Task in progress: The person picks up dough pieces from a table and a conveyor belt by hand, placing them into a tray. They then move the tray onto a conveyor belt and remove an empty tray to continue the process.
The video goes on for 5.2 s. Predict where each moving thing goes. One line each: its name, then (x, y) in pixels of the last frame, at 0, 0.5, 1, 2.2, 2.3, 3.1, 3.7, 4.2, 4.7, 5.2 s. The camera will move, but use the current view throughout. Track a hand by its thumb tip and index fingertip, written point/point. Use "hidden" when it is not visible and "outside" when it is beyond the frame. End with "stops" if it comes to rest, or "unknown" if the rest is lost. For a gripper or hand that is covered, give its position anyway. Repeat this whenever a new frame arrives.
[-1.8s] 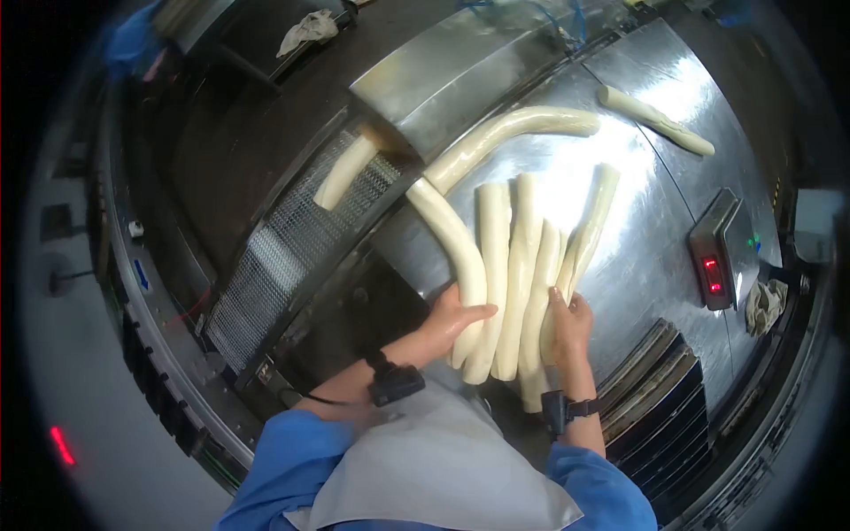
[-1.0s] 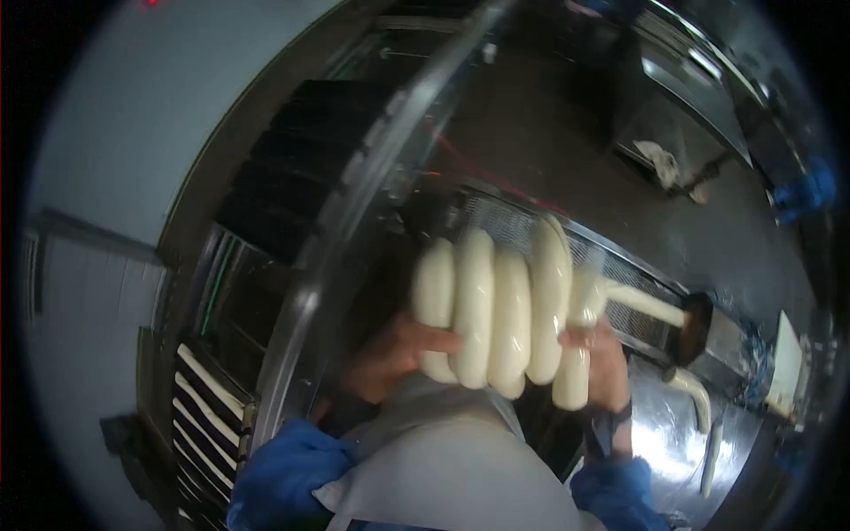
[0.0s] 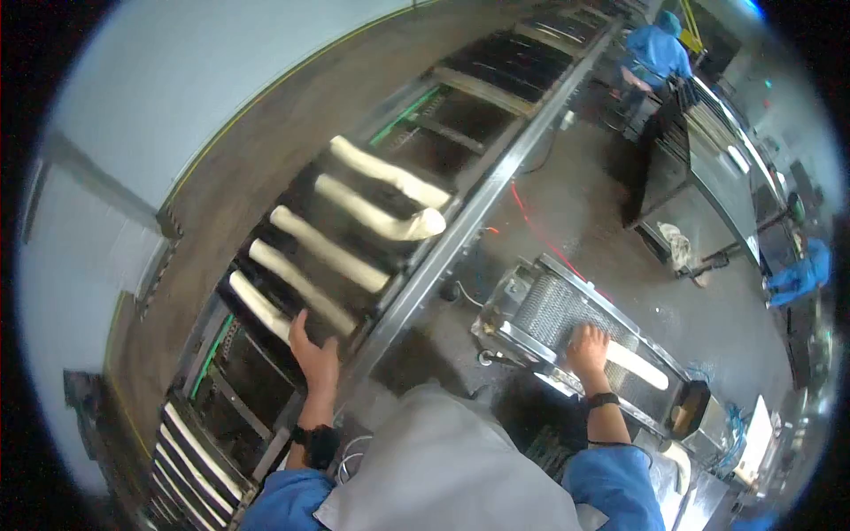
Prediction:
bunch of five dough logs: (332, 248) (299, 263) (271, 289) (169, 505) stops
pale dough log: (627, 360) (622, 298) (488, 73) (409, 132) (409, 132) (346, 173) (301, 232) (287, 272) (270, 284) (244, 308)
pale dough log: hidden (673, 400) hidden (659, 201) (570, 139) (308, 227) stops
pale dough log: (679, 461) (679, 461) (679, 461) (679, 461) (679, 461) (689, 455) (695, 451) (638, 459) (374, 198) (310, 232)
pale dough log: hidden hidden hidden hidden hidden (648, 380) (648, 380) (648, 380) (648, 380) (601, 351)
left hand: (332, 336)/(305, 311) (373, 261)/(370, 247) (355, 241)/(330, 224) (319, 264)/(304, 239) (337, 259)/(326, 233) (355, 181)/(351, 190) (318, 270)/(308, 262) (312, 308)/(312, 304) (321, 309)/(320, 306) (287, 336)/(273, 327)
right hand: (574, 346)/(585, 325) (612, 273)/(623, 269) (603, 120)/(608, 107) (675, 199)/(670, 185) (659, 157)/(648, 137) (679, 420)/(686, 418) (661, 457)/(661, 458) (637, 467)/(630, 464) (476, 334)/(459, 295) (565, 351)/(573, 334)

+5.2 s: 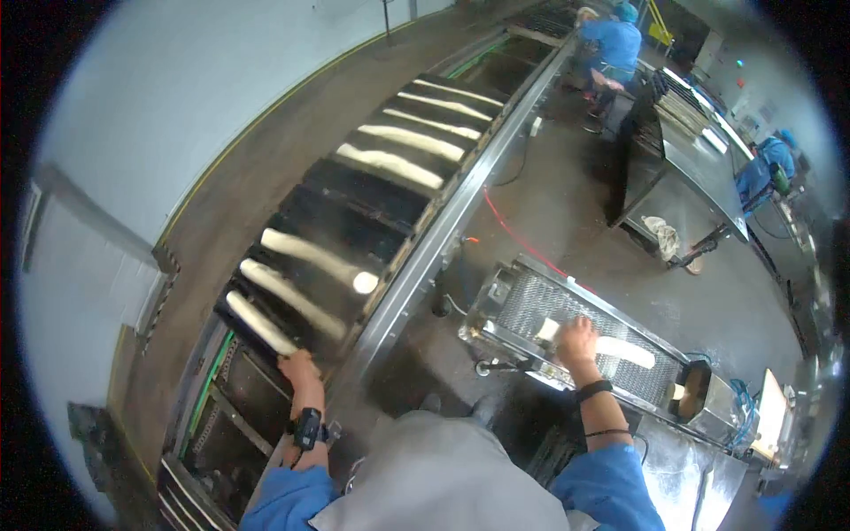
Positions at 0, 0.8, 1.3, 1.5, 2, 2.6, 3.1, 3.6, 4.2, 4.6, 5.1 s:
pale dough log: (263, 325) (244, 401) (244, 401) (244, 401) (244, 401) (244, 401) hidden hidden hidden hidden hidden
pale dough log: (316, 258) (266, 302) (272, 335) (272, 335) (223, 358) (209, 343) hidden hidden hidden hidden hidden
pale dough log: (600, 345) (301, 276) (275, 301) (272, 317) (243, 320) (243, 320) hidden hidden hidden hidden hidden
pale dough log: hidden (651, 381) (659, 360) (652, 367) (411, 293) (263, 286) hidden hidden hidden hidden hidden
pale dough log: hidden hidden hidden hidden hidden (691, 329) (691, 329) (691, 329) (697, 321) (673, 301) (657, 288)
left hand: (301, 354)/(287, 347) (320, 329)/(300, 311) (307, 321)/(299, 302) (297, 352)/(280, 336) (258, 396)/(236, 389) (256, 285)/(257, 284) (404, 182)/(410, 164) (665, 295)/(677, 285) (668, 313)/(681, 301) (641, 296)/(653, 278) (619, 284)/(631, 267)
right hand: (562, 346)/(568, 329) (525, 307)/(521, 263) (622, 361)/(637, 349) (622, 362)/(626, 350) (496, 331)/(474, 277) (586, 310)/(591, 295) (633, 419)/(668, 413) (662, 420)/(691, 411) (684, 428)/(707, 418) (672, 422)/(701, 412) (680, 428)/(705, 417)

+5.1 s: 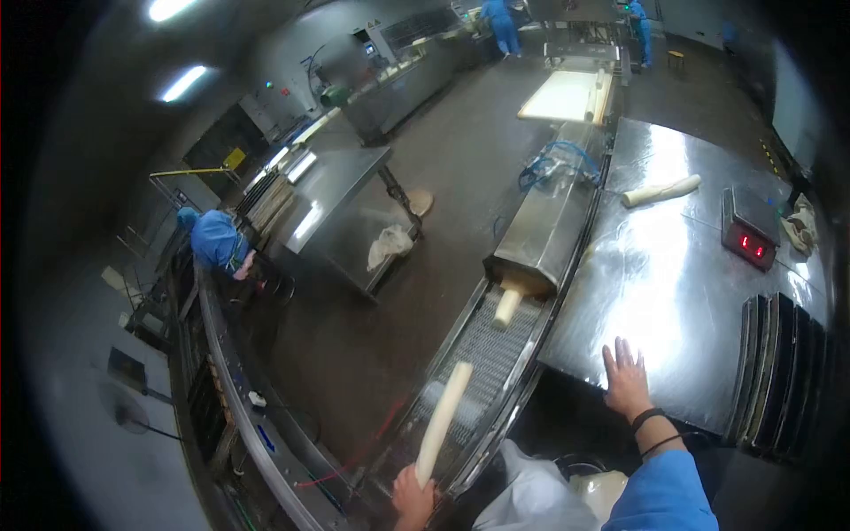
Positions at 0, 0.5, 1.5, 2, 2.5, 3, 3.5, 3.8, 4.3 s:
pale dough log: (442, 421) (422, 451) (602, 372) (665, 328) (612, 361) (629, 379) (619, 408) (516, 518) outside
pale dough log: (507, 305) (507, 305) (507, 305) (460, 424) (460, 482) (421, 530) outside outside outside
left hand: (435, 484)/(417, 465) (428, 504)/(413, 498) (574, 441)/(574, 415) (441, 480)/(421, 468) (460, 515)/(444, 507) outside outside outside outside
right hand: (614, 389)/(611, 348) (618, 376)/(616, 338) (642, 409)/(637, 393) (662, 377)/(671, 355) (615, 407)/(621, 376) (653, 405)/(644, 420) (632, 442)/(625, 446) outside outside

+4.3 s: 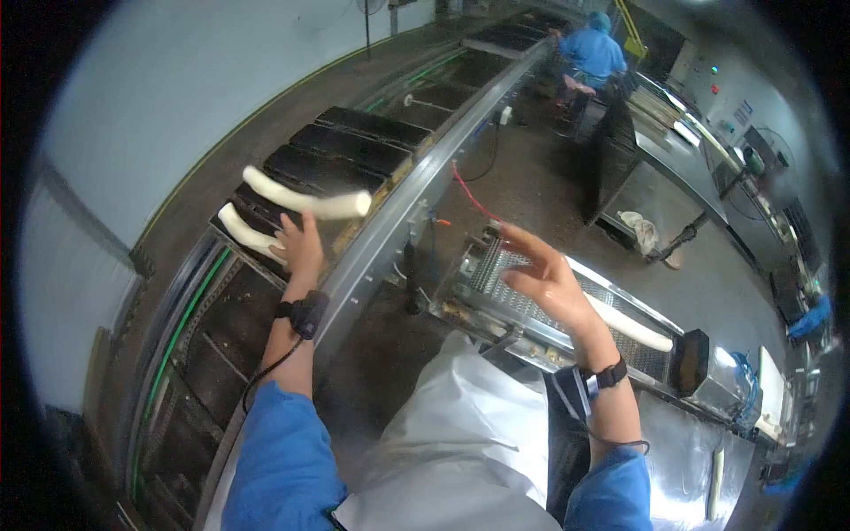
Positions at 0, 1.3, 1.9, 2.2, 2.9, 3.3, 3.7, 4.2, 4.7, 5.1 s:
pale dough log: (305, 202) (275, 189) (268, 203) (277, 213) (383, 178) (428, 179) (417, 186) (354, 189) (285, 235) (148, 477)
pale dough log: (624, 325) (315, 175) (310, 171) (310, 171) (310, 171) (310, 171) (310, 171) (310, 171) (310, 171) (259, 235)
pale dough log: hidden (659, 345) (635, 346) (605, 203) (347, 138) stops
pale dough log: hidden hidden hidden hidden (685, 339) (688, 328) (686, 332) (657, 260) (394, 133) (394, 133)
black grooved baking tray: (325, 186) (317, 178) (307, 184) (314, 192) (415, 163) (451, 158) (440, 160) (364, 174) (305, 207) (165, 447)
left hand: (310, 209)/(283, 213) (333, 223)/(302, 215) (324, 234)/(294, 218) (330, 239)/(298, 224) (335, 220)/(306, 206) (345, 210)/(317, 199) (333, 211)/(307, 201) (327, 234)/(297, 221) (284, 267)/(244, 246) (246, 221)/(221, 226)
right hand: (514, 281)/(516, 228) (526, 225)/(530, 191) (617, 336)/(622, 329) (645, 192)/(634, 179) (641, 339)/(660, 333) (666, 338)/(679, 326) (665, 330)/(666, 324) (664, 241)/(659, 235) (588, 276)/(582, 220) (598, 389)/(596, 368)

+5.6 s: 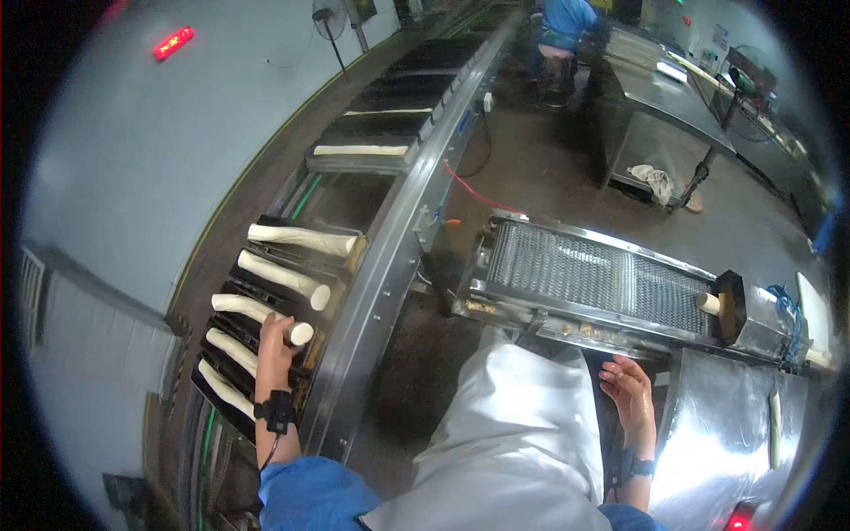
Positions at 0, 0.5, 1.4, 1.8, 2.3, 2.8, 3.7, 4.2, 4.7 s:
pale dough log: (262, 315) (230, 345) (229, 435) (224, 463) (224, 463) (224, 463) hidden hidden hidden
pale dough log: (284, 277) (265, 317) (242, 397) (229, 419) (226, 453) (225, 485) hidden hidden hidden
pale dough log: (301, 238) (301, 238) (301, 238) (301, 238) (301, 238) (213, 447) (200, 524) stops
pale dough log: (709, 304) (709, 304) (673, 311) (641, 328) (274, 273) (244, 376) stops
pale dough log: hidden hidden hidden hidden hidden (690, 342) (675, 303) (657, 335) (433, 211)
left hand: (289, 323)/(272, 312) (259, 309)/(239, 306) (216, 422)/(211, 424) (258, 448)/(238, 433) (262, 368)/(238, 352) (223, 400)/(212, 400) (220, 488)/(210, 488) (290, 387)/(284, 387) (291, 368)/(286, 365)
right hand: (621, 372)/(618, 357) (619, 383)/(616, 371) (631, 300)/(635, 286) (615, 303)/(624, 285) (494, 355)/(464, 174) (622, 361)/(625, 337) (650, 299)/(650, 286) (626, 332)/(637, 313) (504, 245)/(469, 179)

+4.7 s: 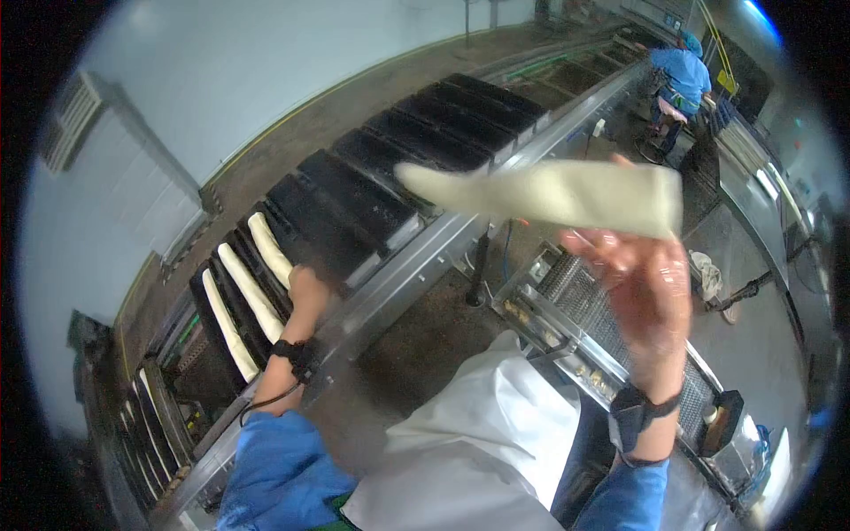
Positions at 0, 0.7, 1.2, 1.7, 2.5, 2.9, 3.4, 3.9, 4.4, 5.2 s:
pale dough log: (545, 194) (373, 171) (373, 171) (373, 171) (330, 201) (329, 232) (303, 267) hidden hidden hidden
pale dough log: hidden (717, 372) (714, 368) (689, 324) (381, 186) (381, 186) (381, 186) hidden hidden hidden
pale dough log: hidden hidden hidden hidden (733, 383) (733, 383) (736, 374) (725, 431) (700, 518) (696, 527)
black grooved baking tray: (454, 130) (454, 130) (454, 130) (454, 130) (454, 130) (454, 130) (454, 130) (502, 114) (740, 216) hidden
left hand: (319, 281)/(315, 276) (361, 224)/(354, 224) (381, 206)/(372, 202) (364, 226)/(360, 224) (344, 210)/(323, 192) (322, 217)/(314, 213) (425, 216)/(406, 229) (520, 176)/(502, 161) (665, 490)/(689, 494) (678, 492)/(686, 507)
right hand: (656, 252)/(627, 182) (696, 389)/(716, 389) (682, 352)/(685, 345) (678, 323)/(688, 310) (672, 370)/(693, 353) (672, 507)/(679, 511) (705, 361)/(713, 350) (715, 471)/(719, 467) outside (725, 525)/(727, 525)

